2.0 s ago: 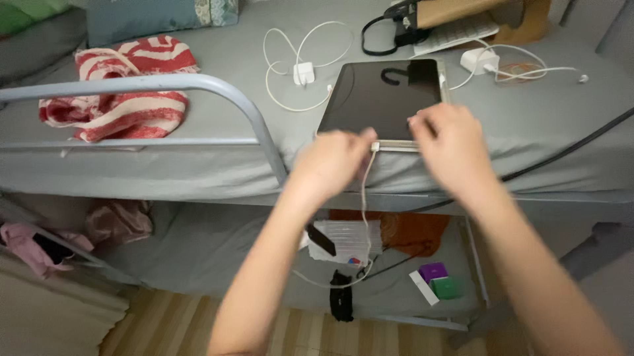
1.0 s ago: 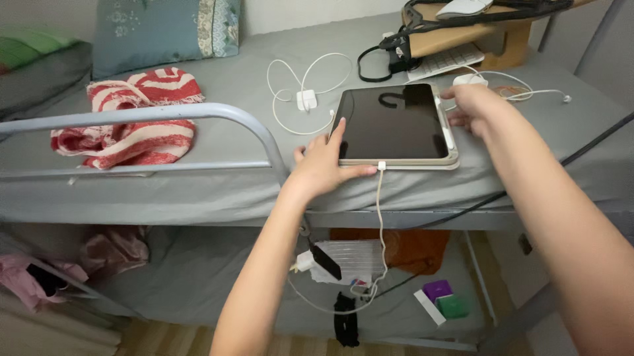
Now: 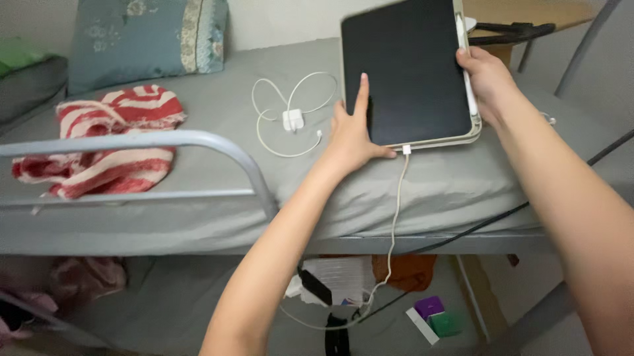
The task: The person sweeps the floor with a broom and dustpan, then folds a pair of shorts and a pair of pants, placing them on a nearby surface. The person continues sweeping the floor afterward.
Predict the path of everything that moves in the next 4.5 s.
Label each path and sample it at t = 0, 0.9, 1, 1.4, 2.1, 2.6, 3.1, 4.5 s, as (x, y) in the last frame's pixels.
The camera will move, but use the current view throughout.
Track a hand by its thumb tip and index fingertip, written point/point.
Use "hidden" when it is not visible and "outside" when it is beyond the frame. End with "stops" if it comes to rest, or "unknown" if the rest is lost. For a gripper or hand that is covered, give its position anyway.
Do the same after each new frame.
black tablet in a light case: (408, 74) (394, 97) (386, 104) (373, 167) hidden hidden hidden hidden
left hand: (397, 158)/(363, 72) (384, 157)/(346, 108) (375, 150)/(338, 110) (290, 227)/(273, 201) outside unknown
right hand: (461, 49)/(447, 55) (421, 87)/(442, 63) (404, 95)/(417, 71) (308, 190)/(302, 180) outside unknown

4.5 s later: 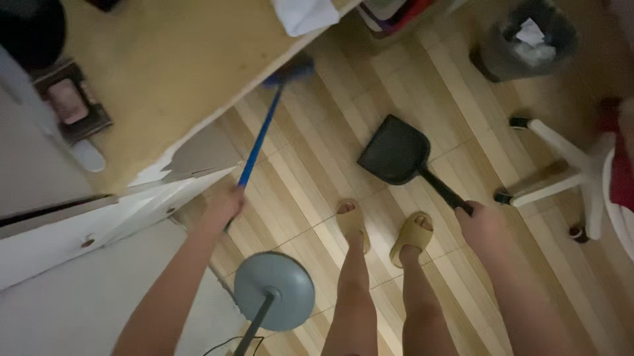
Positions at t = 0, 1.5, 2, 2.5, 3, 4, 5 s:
blue broom: (263, 133) (324, 192) (345, 236) (380, 244) (391, 256) (376, 256) (229, 225)
black long-handled dustpan: (396, 151) (427, 164) (424, 156) (439, 163) (434, 158) (416, 161) (349, 171)
left hand: (244, 184)/(242, 203) (386, 249)/(382, 244) (359, 351)/(349, 332) (449, 284)/(436, 281) outside/(390, 342) outside/(384, 343) (268, 240)/(263, 242)
right hand: (459, 209)/(465, 205) (487, 216)/(480, 204) (487, 197)/(488, 188) (499, 207)/(489, 186) (496, 189)/(491, 180) (491, 189)/(477, 177) (381, 207)/(381, 198)

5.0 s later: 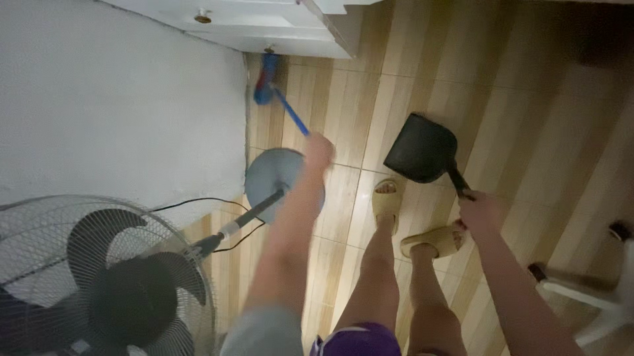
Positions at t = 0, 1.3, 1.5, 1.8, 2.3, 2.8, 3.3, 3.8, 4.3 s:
blue broom: (287, 109) (341, 172) (416, 201) (340, 219) (296, 319) (352, 315) (303, 329) (328, 341) (353, 302)
black long-handled dustpan: (423, 149) (420, 143) (426, 152) (410, 156) (360, 226) (365, 267) (358, 277) (362, 267) (380, 238)
left hand: (321, 148)/(315, 146) (395, 242)/(388, 238) (429, 276)/(421, 267) (331, 308)/(324, 285) outside outside/(396, 354) outside outside (404, 348)/(402, 344)
right hand: (463, 200)/(465, 192) (457, 184)/(459, 174) (461, 186)/(461, 179) (466, 197)/(465, 185) (437, 248)/(433, 235) (390, 292)/(390, 283) (397, 300)/(396, 285) (409, 287)/(410, 274) (431, 267)/(431, 250)

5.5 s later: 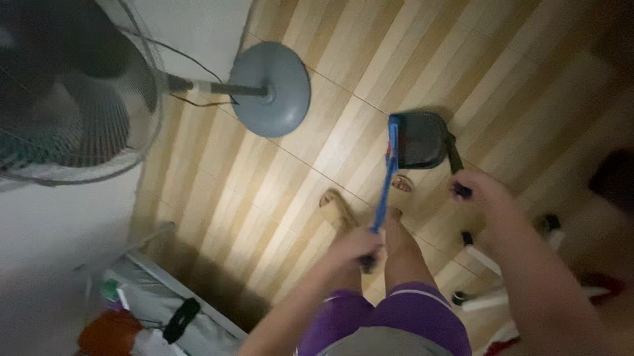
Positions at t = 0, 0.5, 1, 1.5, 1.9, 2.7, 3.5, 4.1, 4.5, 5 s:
blue broom: (386, 188) (367, 109) (417, 105) (436, 120) (437, 123) (435, 123) (444, 122) (442, 124) (442, 123) (423, 99)
black long-handled dustpan: (422, 140) (439, 123) (563, 155) outside (624, 196) outside outside outside outside (534, 148)
left hand: (380, 247)/(377, 251) (364, 177)/(357, 173) (409, 121)/(404, 122) (457, 129)/(454, 132) (460, 134)/(456, 133) (457, 132)/(453, 134) (464, 133)/(459, 135) (465, 137)/(460, 137) (465, 137)/(460, 138) (440, 93)/(433, 95)
right hand: (450, 181)/(451, 186) (495, 227)/(485, 231) (476, 258)/(475, 252) (532, 242)/(529, 246) (527, 223)/(528, 234) (510, 225)/(519, 237) (514, 227)/(523, 239) (523, 228)/(533, 242) (522, 231)/(531, 244) (495, 260)/(489, 263)

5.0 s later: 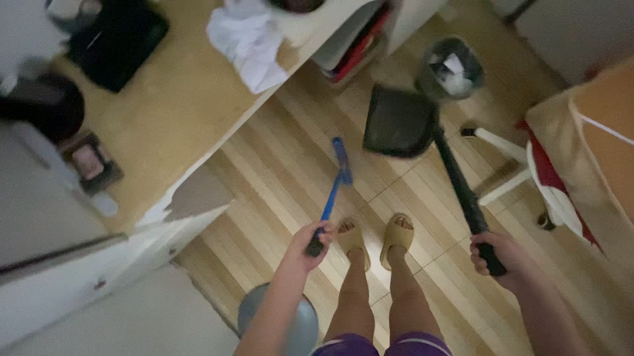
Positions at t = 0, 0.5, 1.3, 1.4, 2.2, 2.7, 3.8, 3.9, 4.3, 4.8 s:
blue broom: (334, 191) (269, 252) (188, 248) (189, 247) (190, 269) stops
black long-handled dustpan: (401, 122) (325, 204) (276, 217) (273, 216) (272, 224) stops
stack of folded grey, black and red clothes: (354, 42) (354, 42) (354, 42) (354, 42) (354, 42) (354, 42) (348, 51) (348, 51) (354, 55) (360, 47)
left hand: (323, 224)/(323, 228) (223, 290)/(231, 288) (82, 277)/(96, 262) (82, 278)/(99, 260) (297, 181)/(305, 182) (324, 77)/(307, 82) (304, 54)/(303, 64) (303, 52)/(302, 60) (301, 62)/(302, 68) (314, 63)/(315, 73)
right hand: (474, 234)/(476, 238) (329, 213)/(337, 218) (217, 253)/(229, 240) (204, 252)/(222, 231) (344, 174)/(348, 177) (379, 91)/(372, 92) (370, 57)/(366, 63) (371, 57)/(367, 64) (371, 58)/(366, 64) (385, 65)/(377, 73)

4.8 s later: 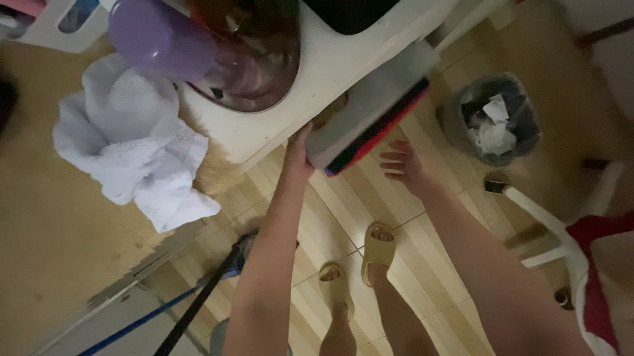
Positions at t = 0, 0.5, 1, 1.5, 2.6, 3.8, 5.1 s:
stack of folded grey, black and red clothes: (371, 111) (382, 120) (410, 215) outside outside outside outside
olive green shorts: (332, 109) (330, 122) (348, 169) (328, 297) outside outside hidden
left hand: (305, 124)/(308, 125) (316, 153)/(315, 156) (332, 244)/(330, 235) outside outside unknown
right hand: (401, 143)/(389, 144) (423, 142)/(391, 143) (445, 206)/(401, 191) (410, 240)/(375, 227) outside outside unknown

